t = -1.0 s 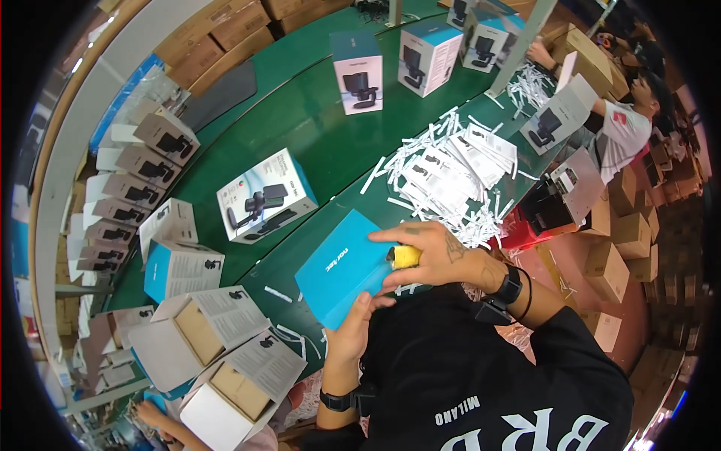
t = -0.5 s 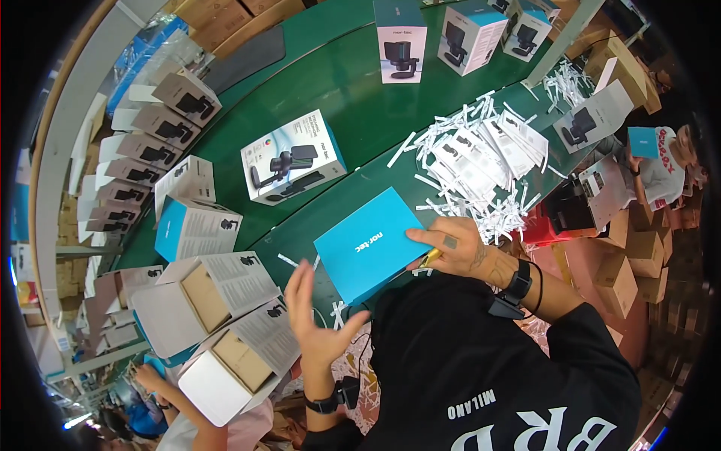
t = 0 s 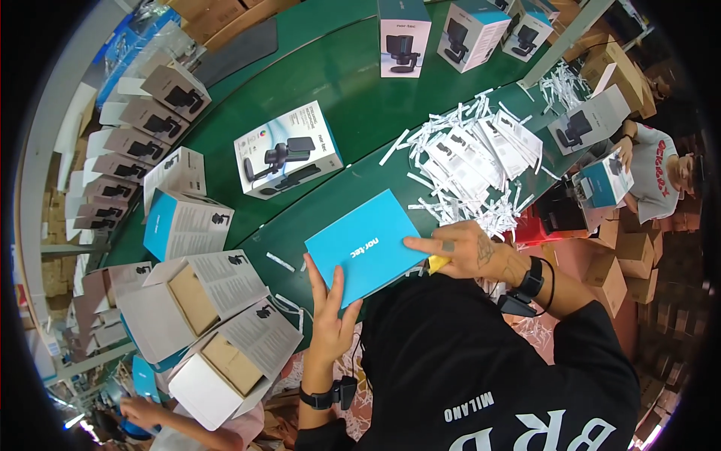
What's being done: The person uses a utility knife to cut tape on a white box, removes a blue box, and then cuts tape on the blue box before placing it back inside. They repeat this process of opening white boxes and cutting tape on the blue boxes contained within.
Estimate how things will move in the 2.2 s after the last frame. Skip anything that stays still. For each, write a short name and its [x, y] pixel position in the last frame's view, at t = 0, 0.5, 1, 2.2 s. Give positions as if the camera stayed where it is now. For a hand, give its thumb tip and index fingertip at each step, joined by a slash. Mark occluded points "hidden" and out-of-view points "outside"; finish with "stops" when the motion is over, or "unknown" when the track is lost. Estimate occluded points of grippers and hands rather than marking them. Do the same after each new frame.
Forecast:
blue-topped product box: [365, 248] [372, 240] [366, 231] [353, 72]
yellow utility knife: [437, 264] [435, 272] [421, 270] [431, 233]
left hand: [361, 300]/[336, 263] [402, 280]/[394, 231] [350, 270]/[358, 200] [367, 203]/[349, 189]
right hand: [428, 265]/[408, 242] [417, 277]/[405, 262] [401, 270]/[396, 253] [432, 230]/[435, 227]

